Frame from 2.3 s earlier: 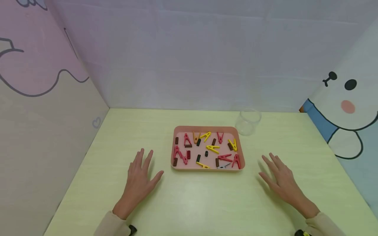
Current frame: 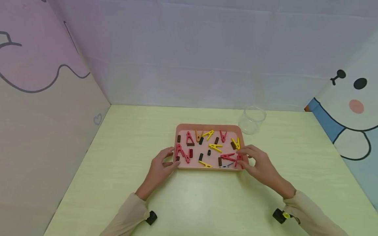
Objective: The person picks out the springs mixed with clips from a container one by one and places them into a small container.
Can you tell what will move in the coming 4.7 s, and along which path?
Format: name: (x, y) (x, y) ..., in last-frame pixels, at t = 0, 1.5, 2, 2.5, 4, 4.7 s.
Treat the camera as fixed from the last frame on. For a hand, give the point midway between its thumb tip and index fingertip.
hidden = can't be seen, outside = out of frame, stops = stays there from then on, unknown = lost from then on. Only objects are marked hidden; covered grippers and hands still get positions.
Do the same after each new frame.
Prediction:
brown spring: (220, 162) (220, 162) (220, 161) (220, 160) (218, 158) (222, 152)
right hand: (236, 158) (220, 160) (217, 161) (215, 162) (215, 160) (219, 154)

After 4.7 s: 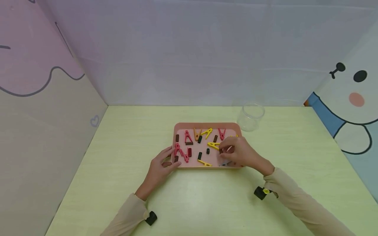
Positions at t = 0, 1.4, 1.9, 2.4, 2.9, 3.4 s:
brown spring: (221, 151) (232, 135) (240, 126) (245, 118) (249, 111) (251, 108)
right hand: (218, 153) (230, 137) (238, 128) (244, 120) (246, 113) (249, 110)

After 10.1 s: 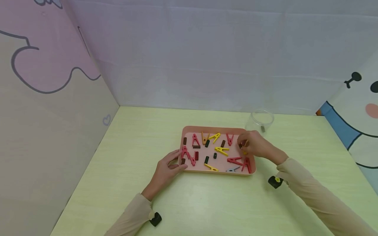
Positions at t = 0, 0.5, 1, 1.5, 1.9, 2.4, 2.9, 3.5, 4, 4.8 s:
brown spring: (240, 146) (241, 144) (241, 143) (243, 140) (244, 138) (247, 133) (249, 128) (253, 123) (256, 119) (260, 116)
right hand: (238, 147) (240, 146) (240, 145) (242, 141) (243, 139) (246, 134) (248, 129) (252, 126) (254, 121) (258, 117)

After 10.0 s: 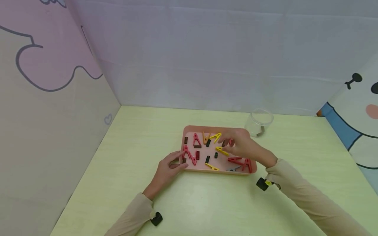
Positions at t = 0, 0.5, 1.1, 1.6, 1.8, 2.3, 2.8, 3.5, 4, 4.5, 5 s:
small black spring: (216, 155) (216, 155) (216, 155) (216, 156) (217, 156) (216, 154) (218, 153) (220, 151) (222, 149) (227, 145) (231, 139)
right hand: (218, 147) (215, 152) (213, 156) (215, 157) (216, 156) (217, 155) (220, 154) (222, 153) (224, 150) (229, 146) (234, 140)

